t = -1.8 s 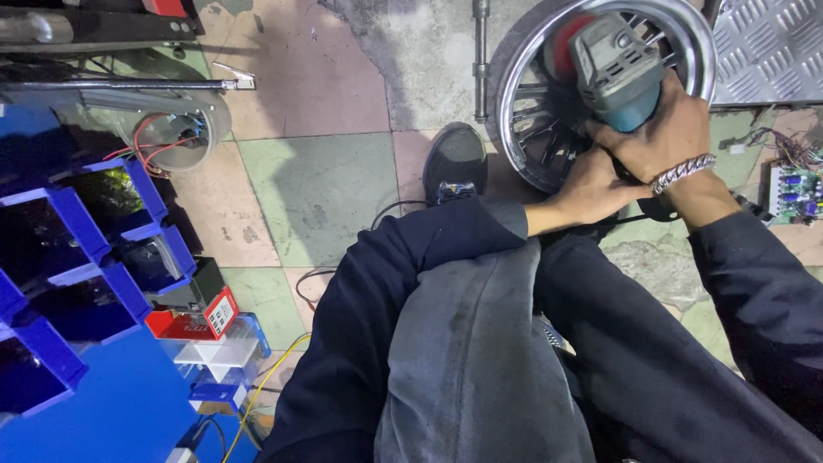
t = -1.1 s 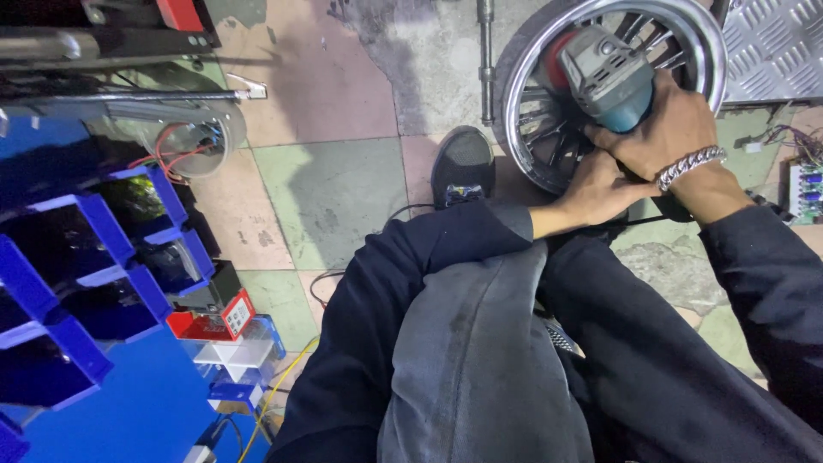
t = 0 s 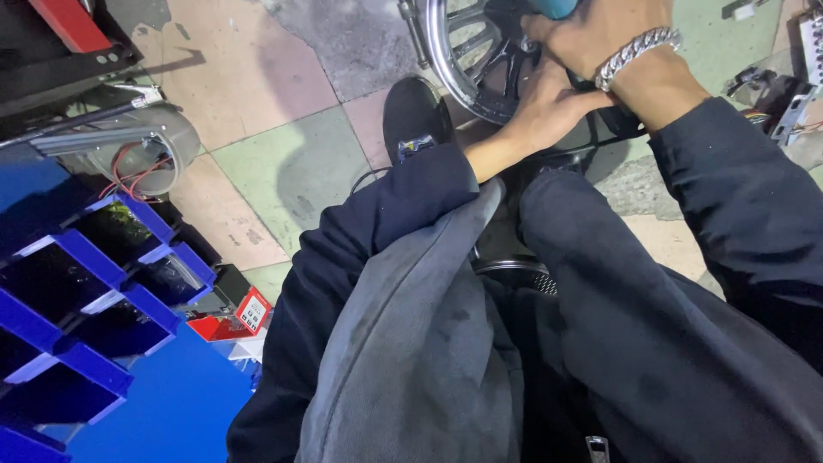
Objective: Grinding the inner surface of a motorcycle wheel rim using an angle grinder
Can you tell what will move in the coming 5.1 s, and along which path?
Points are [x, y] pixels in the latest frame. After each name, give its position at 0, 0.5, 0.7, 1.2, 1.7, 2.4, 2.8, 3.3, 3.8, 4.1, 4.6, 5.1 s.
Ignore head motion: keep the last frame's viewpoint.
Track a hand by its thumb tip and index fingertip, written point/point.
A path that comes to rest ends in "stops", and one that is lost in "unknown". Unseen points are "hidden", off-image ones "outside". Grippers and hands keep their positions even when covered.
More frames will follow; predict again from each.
teal and grey angle grinder: [556, 6] [538, 4] [535, 2] [538, 6] [536, 6] outside [538, 0] [528, 2] outside outside [525, 5] [522, 11]
left hand: [608, 98]/[598, 55] [606, 96]/[597, 80] [602, 94]/[588, 75] [608, 94]/[581, 82] [606, 95]/[587, 84] [609, 95]/[571, 62] [610, 93]/[581, 71] [614, 87]/[598, 69] [612, 84]/[586, 62] [614, 82]/[582, 64] [611, 84]/[583, 54] [605, 73]/[594, 88]
right hand: [531, 20]/[569, 3] [520, 30]/outside [518, 30]/outside [518, 37]/outside [518, 42]/outside [519, 35]/outside [520, 39]/outside [522, 49]/outside unknown

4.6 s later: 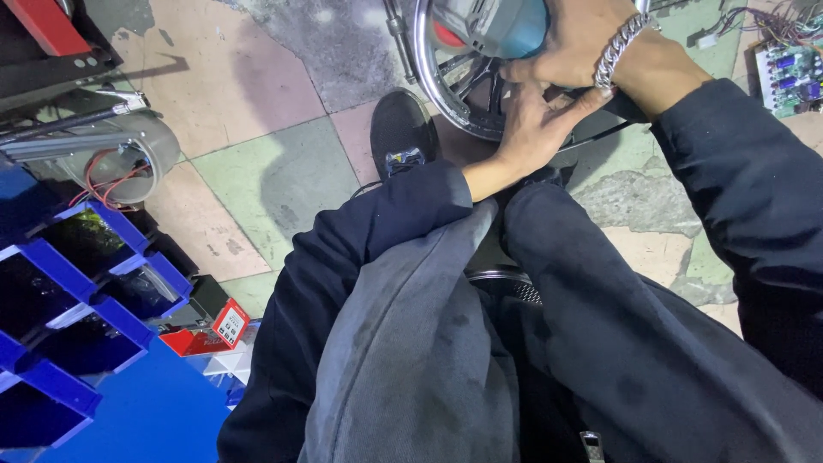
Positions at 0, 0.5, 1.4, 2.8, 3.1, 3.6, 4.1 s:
teal and grey angle grinder: [519, 28] [516, 34] [546, 8] [560, 6] [560, 5] [555, 7] [551, 8]
left hand: [601, 103]/[573, 75] [595, 93]/[584, 106] [599, 105]/[563, 60] [605, 110]/[572, 81] [601, 109]/[571, 68] [603, 110]/[569, 79] [601, 112]/[569, 85]
right hand: [515, 77]/outside [520, 81]/outside [523, 37]/outside [532, 32]/outside [529, 36]/outside [526, 39]/outside [524, 42]/outside

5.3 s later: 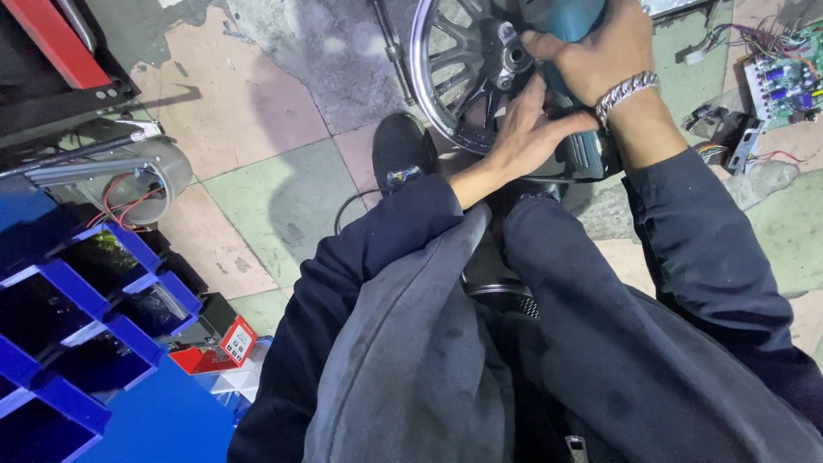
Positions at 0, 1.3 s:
left hand: [593, 125]/[572, 75] [605, 114]/[587, 79]

